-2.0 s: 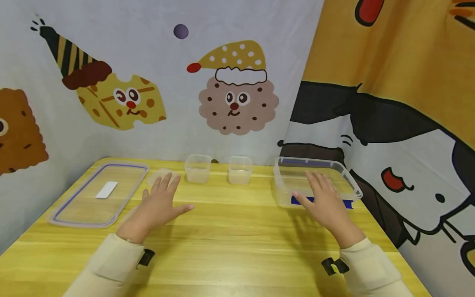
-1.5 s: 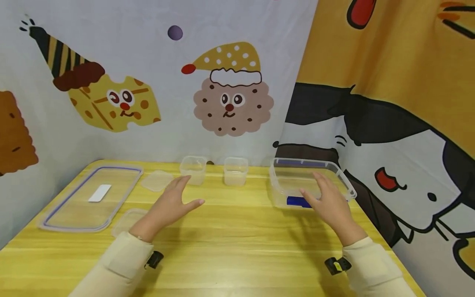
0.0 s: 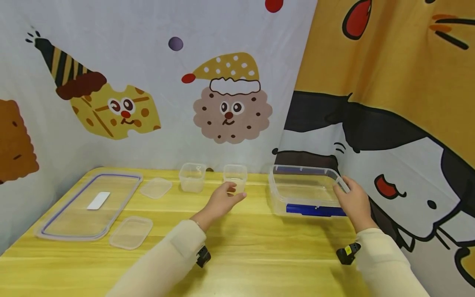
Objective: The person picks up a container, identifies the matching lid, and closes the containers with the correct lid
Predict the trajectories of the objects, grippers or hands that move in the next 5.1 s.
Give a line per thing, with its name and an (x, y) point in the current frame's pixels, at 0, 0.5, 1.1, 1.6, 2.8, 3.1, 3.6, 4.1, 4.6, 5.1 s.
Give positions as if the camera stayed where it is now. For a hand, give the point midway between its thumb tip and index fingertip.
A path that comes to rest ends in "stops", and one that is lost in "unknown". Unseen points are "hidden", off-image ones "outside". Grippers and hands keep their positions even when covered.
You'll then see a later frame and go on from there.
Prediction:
left hand: (242, 189) (253, 188) (261, 189) (264, 187) (276, 189) (277, 189) (277, 191) (275, 187) (271, 186) (265, 183)
right hand: (342, 180) (350, 182) (355, 188) (355, 191) (354, 196) (353, 196) (351, 194) (351, 191) (353, 189) (350, 187)

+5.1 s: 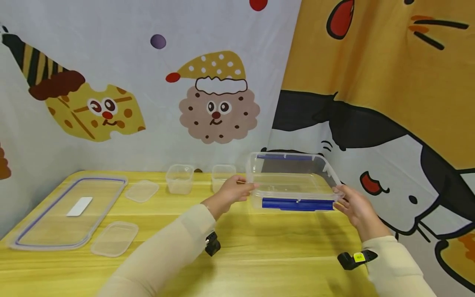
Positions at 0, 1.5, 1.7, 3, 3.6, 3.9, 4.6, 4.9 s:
large clear plastic container with blue latches: (291, 181) (262, 190) (259, 193) (233, 210) (226, 214) (224, 215) stops
left hand: (253, 183) (218, 195) (214, 199) (186, 221) (179, 224) stops
right hand: (337, 185) (311, 196) (308, 198) (282, 215) (276, 219) (274, 222) stops

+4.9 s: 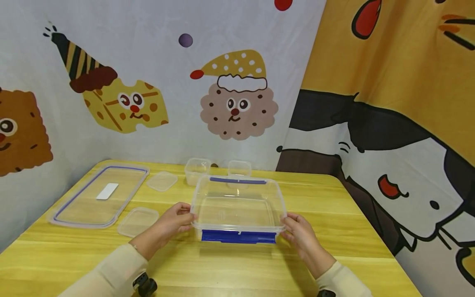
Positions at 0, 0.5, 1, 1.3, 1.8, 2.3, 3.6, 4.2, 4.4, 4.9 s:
left hand: (195, 214) (195, 213) (194, 212) (193, 212) (194, 211) (193, 211) (179, 199) (161, 190) (154, 188) (135, 183)

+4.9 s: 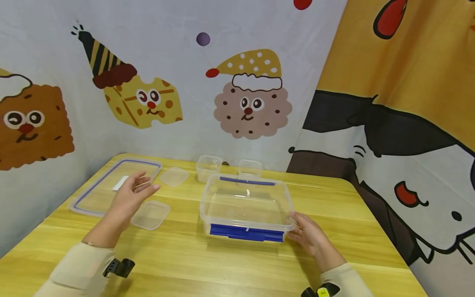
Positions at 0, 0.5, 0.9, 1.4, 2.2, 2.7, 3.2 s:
left hand: (151, 177) (133, 176) (118, 176) (99, 181) (77, 192) (74, 197) (75, 198)

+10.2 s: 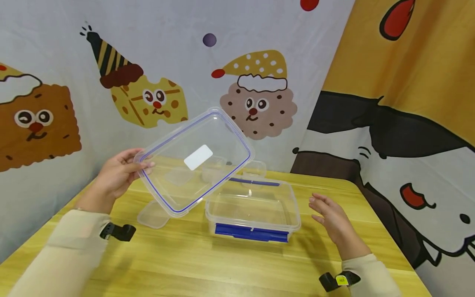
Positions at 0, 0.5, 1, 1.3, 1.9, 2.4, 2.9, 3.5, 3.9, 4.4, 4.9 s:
large clear lid with blue seal and white label: (197, 158) (216, 161) (232, 166) (238, 167) (243, 163) (247, 165) (251, 165) (252, 165) stops
left hand: (147, 158) (166, 155) (182, 153) (190, 152) (196, 144) (202, 144) (207, 144) (207, 147) (205, 156) (208, 170) (208, 170)
right hand: (314, 197) (311, 178) (301, 163) (297, 159) (296, 161) (298, 166) (303, 169) (306, 171) (307, 171) stops

